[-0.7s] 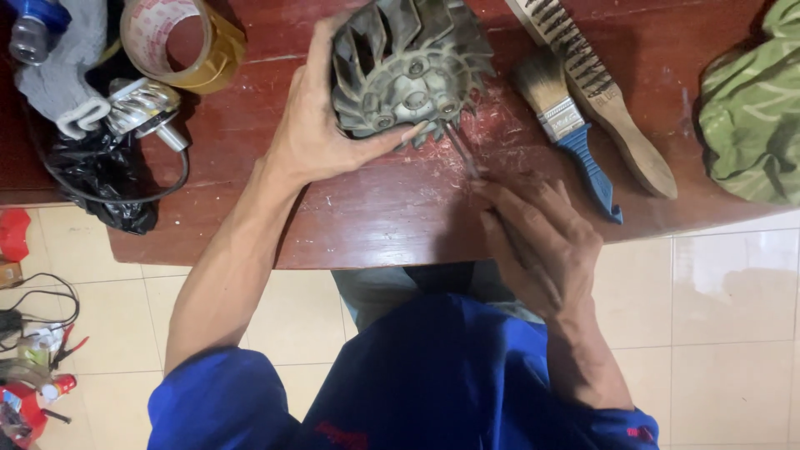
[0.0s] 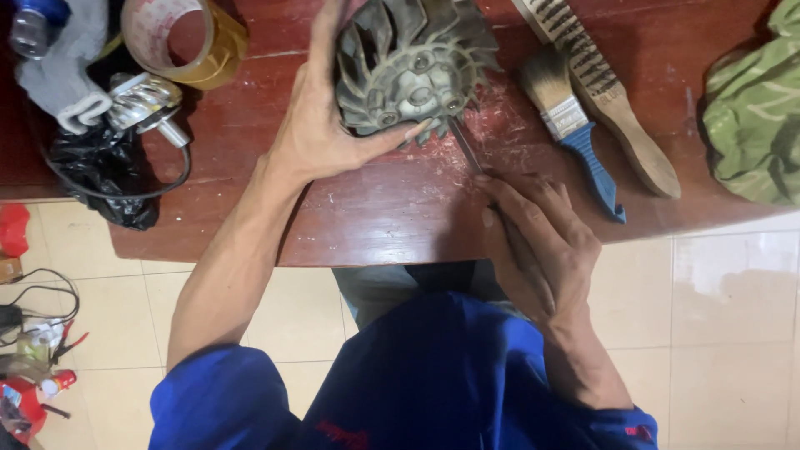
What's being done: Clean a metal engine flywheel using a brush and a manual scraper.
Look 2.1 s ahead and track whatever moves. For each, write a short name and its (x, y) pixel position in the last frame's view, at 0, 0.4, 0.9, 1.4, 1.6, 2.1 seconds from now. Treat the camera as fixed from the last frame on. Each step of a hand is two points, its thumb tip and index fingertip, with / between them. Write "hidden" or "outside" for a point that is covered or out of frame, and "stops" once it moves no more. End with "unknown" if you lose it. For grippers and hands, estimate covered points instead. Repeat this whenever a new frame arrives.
finned metal engine flywheel: (415, 66) (391, 71) stops
thin metal scraper: (496, 200) (491, 212) (495, 207) (518, 204) (515, 204) (525, 205)
left hand: (419, 125)/outside (389, 93)/(329, 17) (386, 115)/(353, 12) (389, 121)/(360, 10) stops
right hand: (489, 204)/(482, 184) (472, 207)/(466, 181) (470, 207)/(472, 178) (504, 196)/(499, 183) (497, 193)/(496, 174) (494, 203)/(488, 174)

